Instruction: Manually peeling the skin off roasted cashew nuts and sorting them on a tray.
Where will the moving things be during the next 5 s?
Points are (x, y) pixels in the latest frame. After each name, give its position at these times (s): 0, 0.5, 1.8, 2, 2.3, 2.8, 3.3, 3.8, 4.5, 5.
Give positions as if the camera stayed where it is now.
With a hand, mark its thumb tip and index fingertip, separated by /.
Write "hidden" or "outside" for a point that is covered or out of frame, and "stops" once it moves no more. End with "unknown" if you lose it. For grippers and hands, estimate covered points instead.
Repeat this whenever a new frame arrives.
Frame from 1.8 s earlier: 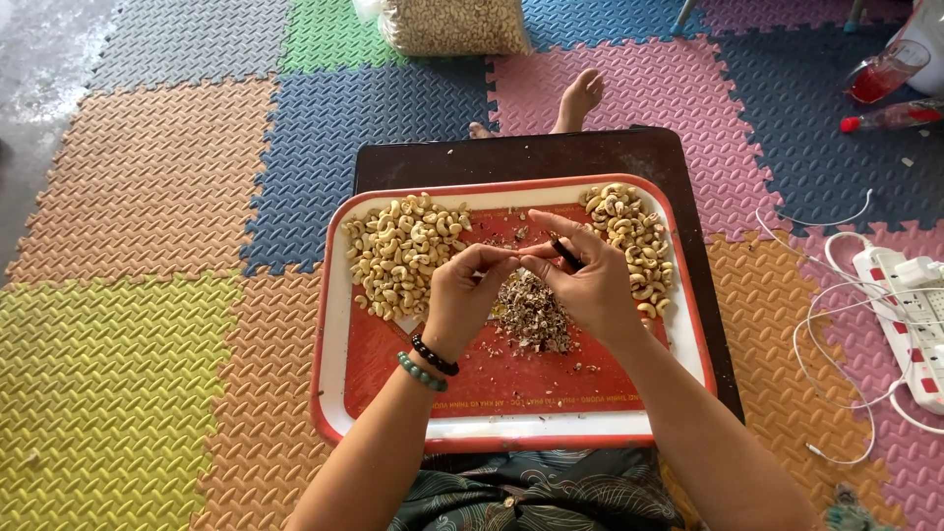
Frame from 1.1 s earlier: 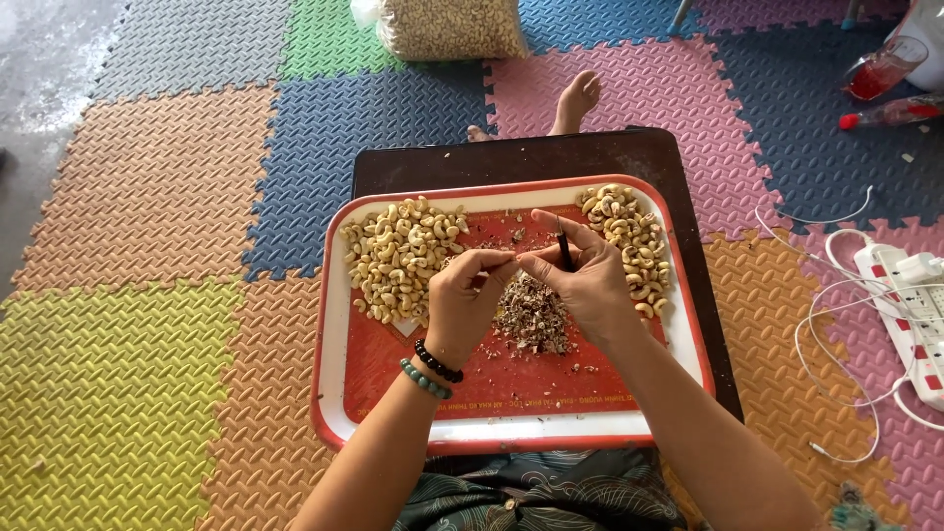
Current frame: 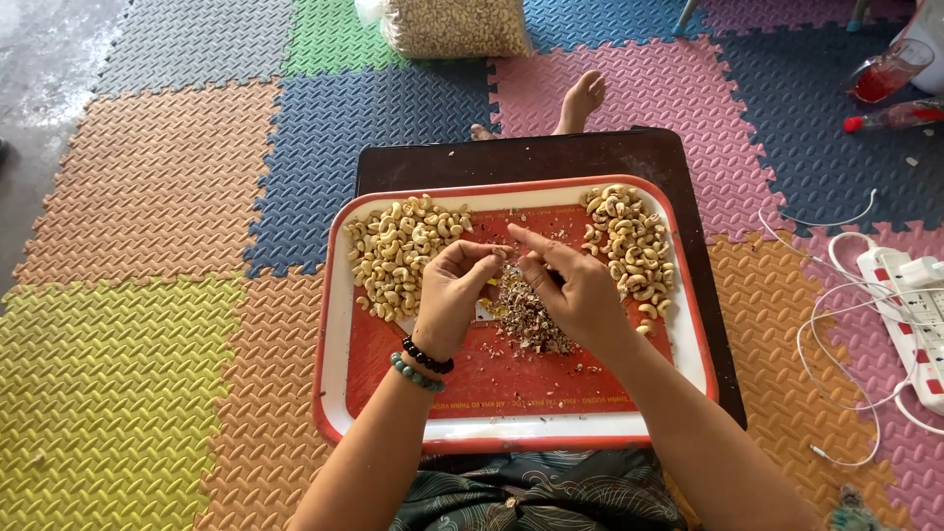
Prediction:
right hand: (519, 261)/(510, 231) (516, 263)/(505, 242) (511, 261)/(502, 242) (513, 261)/(509, 250) (535, 245)/(524, 238) (516, 261)/(511, 233) (520, 257)/(513, 247) (516, 263)/(510, 239) (515, 265)/(512, 254) (513, 268)/(509, 241)

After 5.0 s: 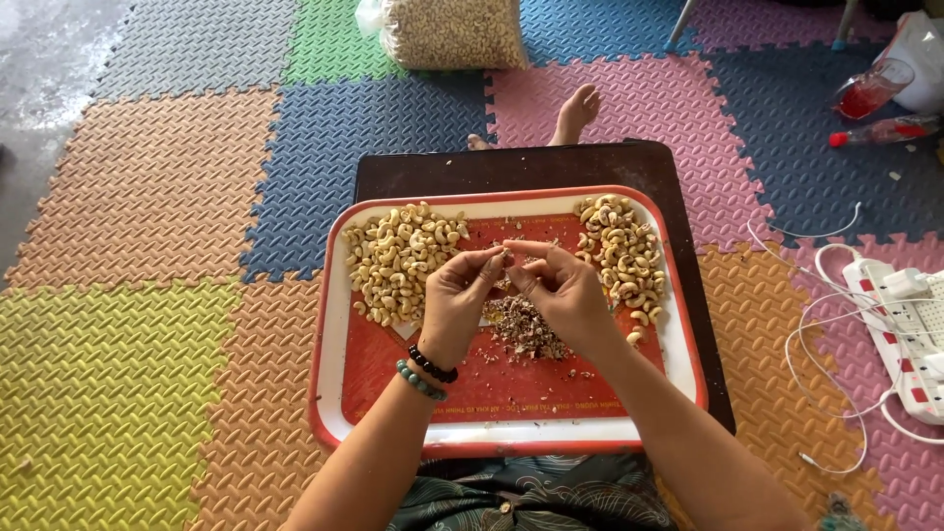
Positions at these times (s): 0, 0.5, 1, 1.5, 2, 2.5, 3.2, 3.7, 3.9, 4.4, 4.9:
small black-handled peeling knife: (544, 280) (545, 278) (555, 272) (550, 277) (555, 275) (550, 279) (559, 273) (558, 272) (551, 276) (555, 278) (650, 222)
left hand: (499, 260)/(504, 250) (501, 258)/(507, 252) (492, 252)/(498, 247) (499, 257)/(503, 254) (502, 257)/(504, 254) (505, 259)/(509, 258) (505, 260)/(507, 258) (500, 254)/(506, 257) (498, 252)/(508, 257) (501, 256)/(510, 259) (399, 228)/(414, 231)
right hand: (512, 273)/(508, 246) (507, 262)/(511, 248) (525, 259)/(522, 232) (512, 262)/(505, 244) (519, 258)/(510, 245) (512, 261)/(506, 245) (522, 263)/(517, 240) (521, 258)/(514, 241) (515, 264)/(507, 248) (518, 264)/(510, 249) (631, 222)/(651, 173)

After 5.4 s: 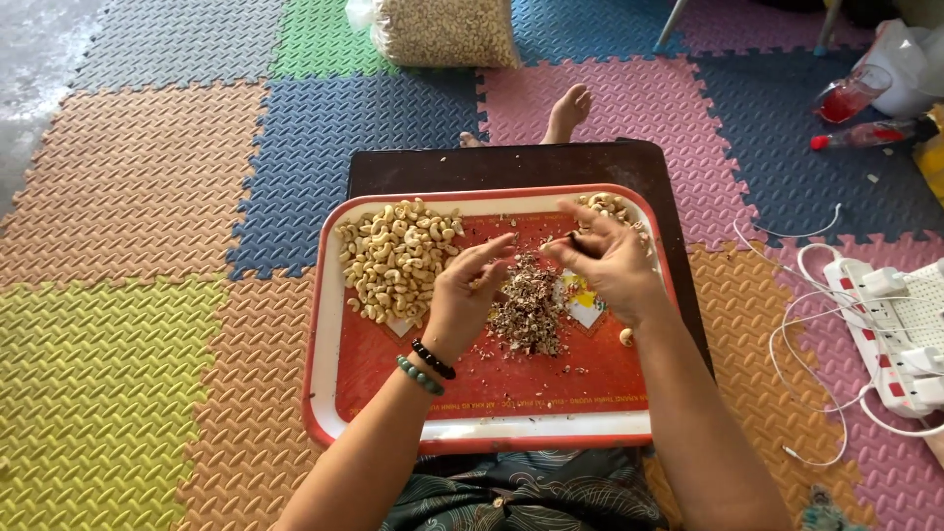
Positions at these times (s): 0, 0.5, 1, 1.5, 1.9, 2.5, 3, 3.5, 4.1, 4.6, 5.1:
small black-handled peeling knife: (584, 246) (563, 265) (550, 278) (549, 280) (549, 280) (551, 276) (555, 272) (552, 280) (550, 280) (597, 249) (635, 223)
cashew nut: (546, 248) (516, 265) (504, 254) (505, 255) (503, 257) (506, 255) (508, 255) (507, 253) (505, 253) (485, 248) hidden
left hand: (505, 261)/(510, 234) (505, 261)/(504, 248) (502, 264)/(498, 241) (505, 269)/(499, 247) (503, 270)/(498, 245) (510, 270)/(504, 247) (501, 264)/(500, 248) (502, 263)/(499, 247) (505, 265)/(494, 241) (486, 254)/(481, 239) (491, 268)/(498, 253)
right hand: (554, 250)/(562, 201) (536, 252)/(529, 226) (513, 267)/(507, 245) (510, 267)/(505, 252) (507, 271)/(504, 252) (516, 260)/(512, 251) (519, 261)/(512, 245) (524, 260)/(515, 247) (519, 264)/(512, 253) (562, 236)/(562, 214) (617, 230)/(623, 186)

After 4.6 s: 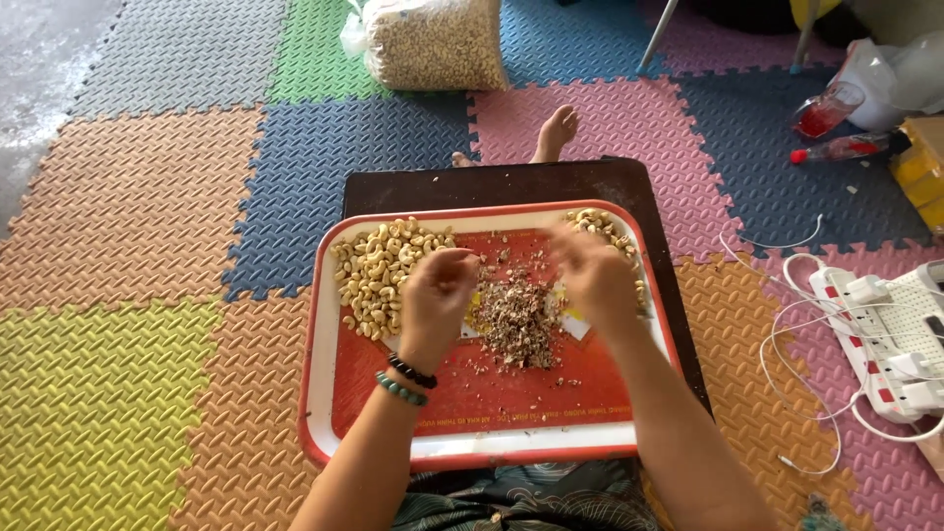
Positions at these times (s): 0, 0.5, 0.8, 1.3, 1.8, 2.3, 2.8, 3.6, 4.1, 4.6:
small black-handled peeling knife: (583, 262) (619, 236) (597, 245) (576, 263) (550, 275) (554, 277) (554, 281) (545, 291) stops
cashew nut: hidden hidden hidden (561, 270) (512, 279) (511, 277) (498, 276) (500, 265) stops
left hand: (475, 269)/(470, 254) (481, 282)/(487, 267) (481, 300)/(506, 275) (502, 306)/(521, 288) (509, 290)/(510, 271) (510, 286)/(508, 278) (490, 276)/(494, 261) (489, 269)/(496, 255) (496, 273)/(496, 259) (500, 277)/(500, 267)
right hand: (549, 250)/(548, 229) (603, 243)/(608, 201) (580, 253)/(581, 206) (564, 278)/(560, 229) (515, 287)/(533, 223) (512, 284)/(536, 218) (526, 268)/(533, 232) (514, 283)/(507, 254) (513, 281)/(505, 256) (505, 279)/(501, 260)

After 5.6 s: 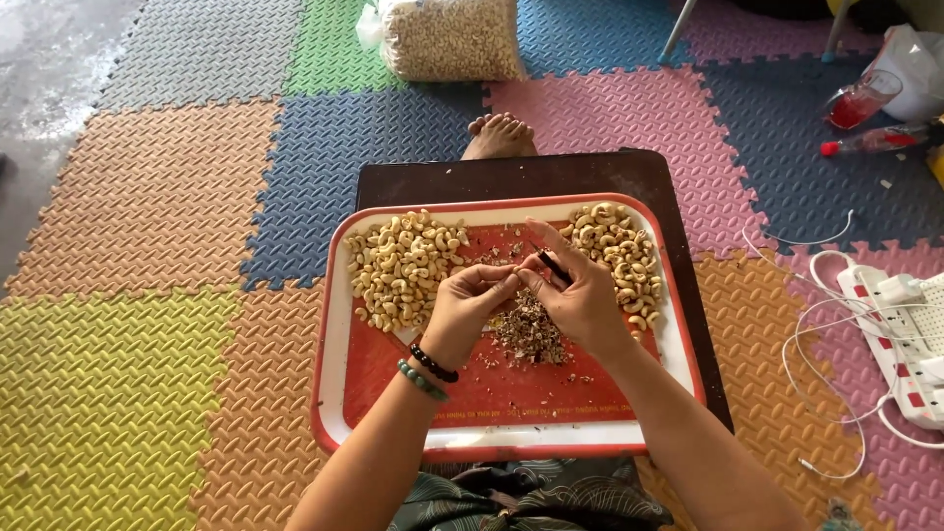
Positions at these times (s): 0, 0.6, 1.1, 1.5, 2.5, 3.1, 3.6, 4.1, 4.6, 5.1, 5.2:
small black-handled peeling knife: (556, 270) (561, 276) (547, 287) (542, 292) (542, 292) (547, 282) (547, 284) (544, 286) (577, 267) (625, 249) (624, 250)
cashew nut: (518, 271) (494, 260) (507, 266) (505, 267) (504, 265) (505, 258) (504, 261) (507, 262) (494, 256) hidden hidden
left hand: (514, 279)/(513, 272) (489, 262)/(494, 250) (500, 273)/(501, 256) (498, 272)/(502, 263) (507, 275)/(501, 262) (502, 271)/(504, 255) (498, 271)/(502, 255) (503, 272)/(506, 260) (484, 259)/(493, 250) (486, 262)/(487, 235) (503, 272)/(505, 234)
right hand: (522, 277)/(530, 219) (534, 263)/(524, 229) (514, 279)/(506, 253) (514, 277)/(503, 260) (514, 275)/(505, 262) (515, 274)/(505, 250) (514, 278)/(504, 253) (518, 271)/(507, 261) (548, 256)/(535, 236) (594, 238)/(583, 194) (591, 241)/(581, 198)

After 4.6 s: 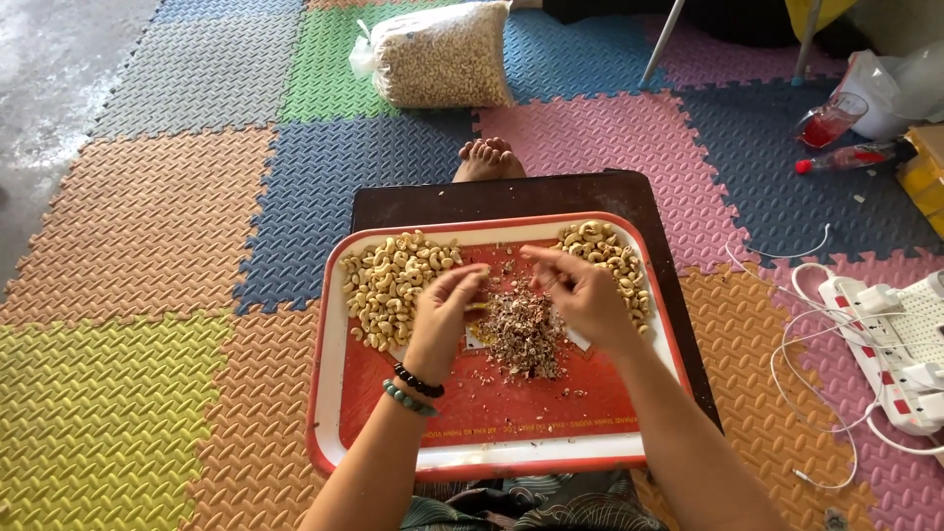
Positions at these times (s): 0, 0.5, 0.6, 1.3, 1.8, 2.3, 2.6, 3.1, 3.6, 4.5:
small black-handled peeling knife: (566, 282) (612, 263) (611, 264) (541, 290) (545, 283) (545, 294) stops
left hand: (475, 276)/(485, 267) (477, 279)/(478, 252) (494, 288)/(496, 251) (493, 286)/(495, 270) (506, 300)/(503, 275) (494, 289)/(488, 269) (491, 287)/(488, 268) (498, 291)/(493, 277) stops
right hand: (538, 272)/(525, 253) (582, 253)/(570, 211) (579, 256)/(569, 215) (511, 287)/(513, 252) (507, 290)/(519, 241) (516, 282)/(503, 263) (502, 295)/(495, 271) (513, 278)/(501, 261) (506, 287)/(495, 272) (510, 283)/(497, 272)

